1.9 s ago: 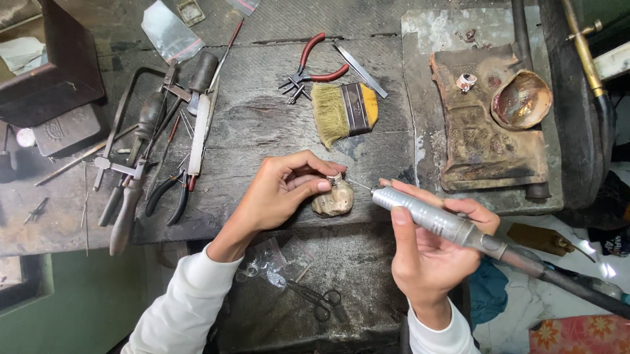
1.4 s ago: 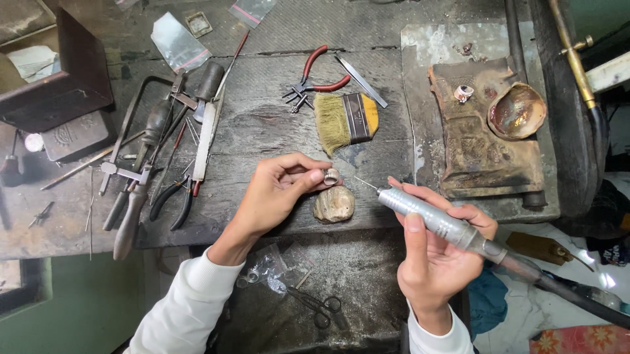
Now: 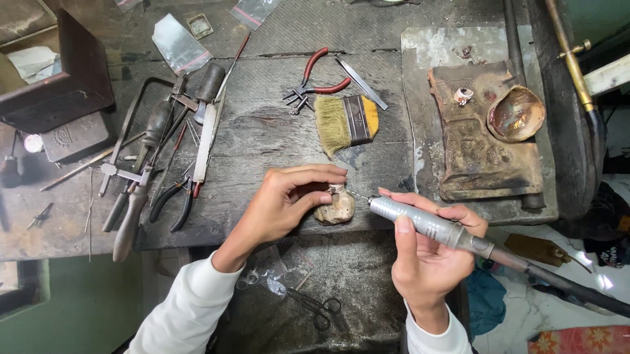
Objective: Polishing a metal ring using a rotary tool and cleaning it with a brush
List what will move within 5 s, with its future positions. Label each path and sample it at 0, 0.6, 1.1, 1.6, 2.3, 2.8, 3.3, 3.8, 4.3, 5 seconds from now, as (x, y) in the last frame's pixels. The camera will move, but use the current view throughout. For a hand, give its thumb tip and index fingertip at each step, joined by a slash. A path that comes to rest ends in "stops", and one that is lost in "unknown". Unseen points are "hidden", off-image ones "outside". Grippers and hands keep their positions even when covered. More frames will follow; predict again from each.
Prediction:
silver rotary tool handpiece: (427, 223) (419, 226) (418, 223) (417, 224) (411, 226) (412, 228) (408, 228) (448, 234) (451, 230) (419, 227)
right hand: (405, 220)/(439, 215) (394, 222)/(425, 215) (393, 218)/(423, 215) (392, 218)/(423, 213) (376, 215)/(401, 206) (376, 216)/(397, 205) (371, 215)/(392, 203) (417, 221)/(465, 223) (432, 223)/(473, 223) (394, 220)/(422, 215)

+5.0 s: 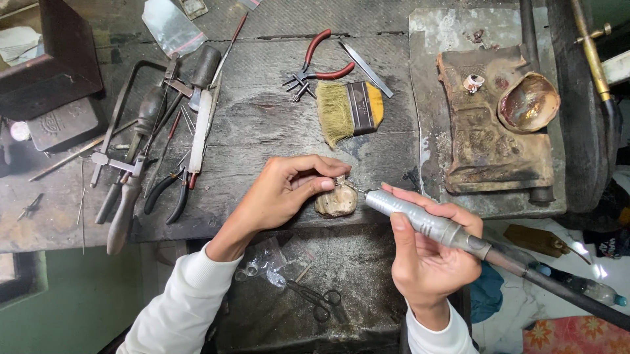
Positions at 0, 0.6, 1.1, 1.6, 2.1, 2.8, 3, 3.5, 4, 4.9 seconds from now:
silver metal ring: (341, 180) (340, 181) (339, 181) (340, 181) (340, 182) (340, 183) (341, 183) (340, 181) (339, 179) (332, 169)
silver rotary tool handpiece: (425, 222) (415, 224) (414, 222) (413, 219) (413, 221) (415, 220) (415, 219) (450, 241) (451, 227) (446, 223)
left hand: (334, 185)/(341, 180) (334, 182)/(329, 184) (334, 182)/(327, 186) (335, 183)/(328, 187) (335, 183)/(330, 186) (335, 184)/(329, 186) (335, 183)/(330, 185) (333, 181)/(331, 186) (332, 181)/(344, 169) (327, 173)/(338, 161)
right hand: (398, 215)/(428, 210) (379, 210)/(401, 202) (374, 208)/(395, 198) (372, 206)/(393, 196) (369, 205)/(391, 194) (367, 201)/(388, 195) (368, 199)/(390, 193) (408, 221)/(439, 217) (421, 219)/(472, 212) (418, 215)/(467, 208)

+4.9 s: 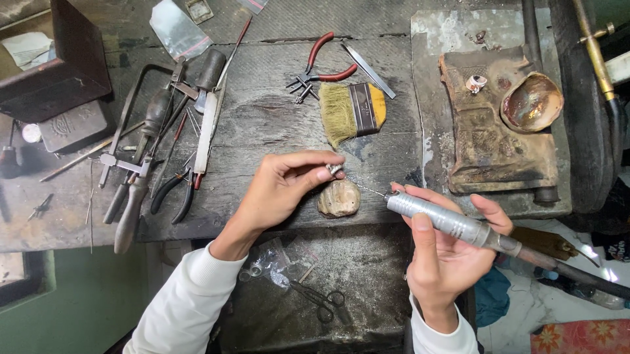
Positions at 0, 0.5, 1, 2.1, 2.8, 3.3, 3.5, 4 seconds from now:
silver metal ring: (335, 169) (340, 181) stops
silver rotary tool handpiece: (448, 221) (430, 223) (425, 223) (425, 222) (420, 229) stops
left hand: (330, 173)/(341, 161) (335, 188)/(341, 181) (333, 182)/(345, 177) (335, 184)/(333, 187) stops
right hand: (420, 213)/(468, 206) (400, 214)/(433, 208) (395, 214)/(428, 210) (398, 214)/(429, 211) (386, 212)/(418, 210) (381, 210)/(412, 208) (379, 210)/(410, 208) (377, 209)/(406, 207)

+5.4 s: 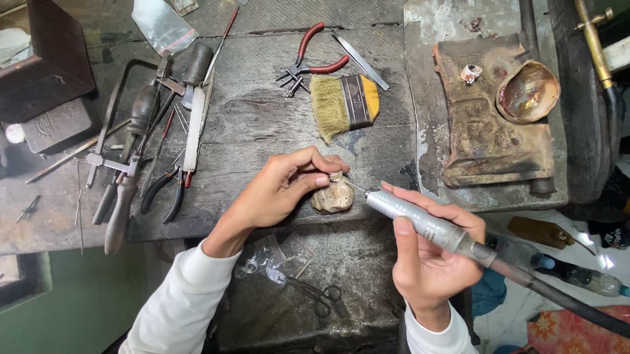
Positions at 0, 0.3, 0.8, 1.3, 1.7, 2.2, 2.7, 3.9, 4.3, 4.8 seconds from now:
silver rotary tool handpiece: (426, 224) (420, 223) (411, 228) (411, 224) (411, 222) (410, 219) (408, 222) (423, 216) (414, 217) (413, 214)
right hand: (402, 218)/(432, 213) (394, 217)/(425, 210) (374, 213)/(400, 207) (371, 208)/(393, 200) (370, 204)/(392, 197) (363, 200)/(384, 191) (363, 202)/(385, 197) (392, 211)/(431, 208) (373, 208)/(400, 196) (369, 204)/(391, 191)

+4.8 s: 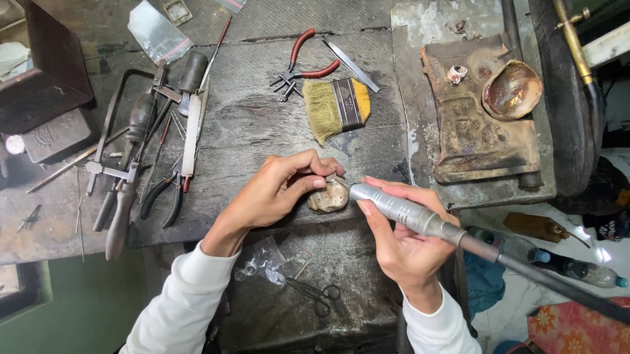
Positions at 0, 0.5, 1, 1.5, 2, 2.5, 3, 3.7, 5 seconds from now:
silver metal ring: (331, 178) (330, 177) (314, 197) (311, 242) (308, 247) (300, 247) (296, 255) (315, 273) (304, 271)
silver rotary tool handpiece: (405, 211) (481, 195) (464, 104) stops
yellow flat brush: (337, 106) (337, 106) (337, 106) (340, 109) (370, 154) (338, 248) (346, 240) (410, 164) (489, 199)
left hand: (325, 179)/(314, 183) (323, 179)/(321, 183) (305, 205)/(313, 188) (295, 236)/(310, 234) (296, 235)/(310, 241) (303, 256)/(304, 236) (301, 264)/(295, 253) (323, 288)/(322, 271) (314, 279)/(313, 267)
right hand: (363, 202)/(383, 190) (448, 175)/(485, 172) (510, 122)/(494, 120) (320, 121)/(352, 88) (354, 168)/(393, 116) (349, 261)/(362, 248) (352, 252)/(368, 235) (443, 177)/(415, 152) (518, 217)/(501, 200)

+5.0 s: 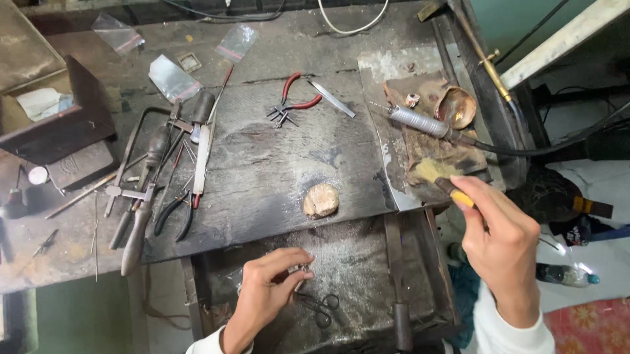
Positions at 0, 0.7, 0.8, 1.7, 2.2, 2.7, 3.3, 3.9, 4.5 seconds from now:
silver metal ring: (304, 267) (301, 263) (303, 266) (291, 258) (290, 255) (288, 258) (304, 269) hidden hidden
yellow flat brush: (446, 184) (359, 206) (332, 180) (355, 220) (322, 233) hidden hidden (278, 237) (268, 223)
left hand: (314, 274)/(312, 263) (310, 269)/(308, 258) (312, 274)/(310, 262) (307, 267)/(297, 249) (304, 266)/(293, 252) (304, 267)/(289, 254) (323, 283)/(312, 266) (355, 295)/(349, 279) (345, 292)/(338, 277)
right hand: (469, 196)/(454, 182) (383, 217)/(368, 201) (359, 189)/(329, 177) (382, 237)/(347, 222) (355, 243)/(336, 241) (285, 164)/(293, 148) (302, 198)/(259, 159) (306, 262)/(278, 233) (318, 214)/(287, 220)

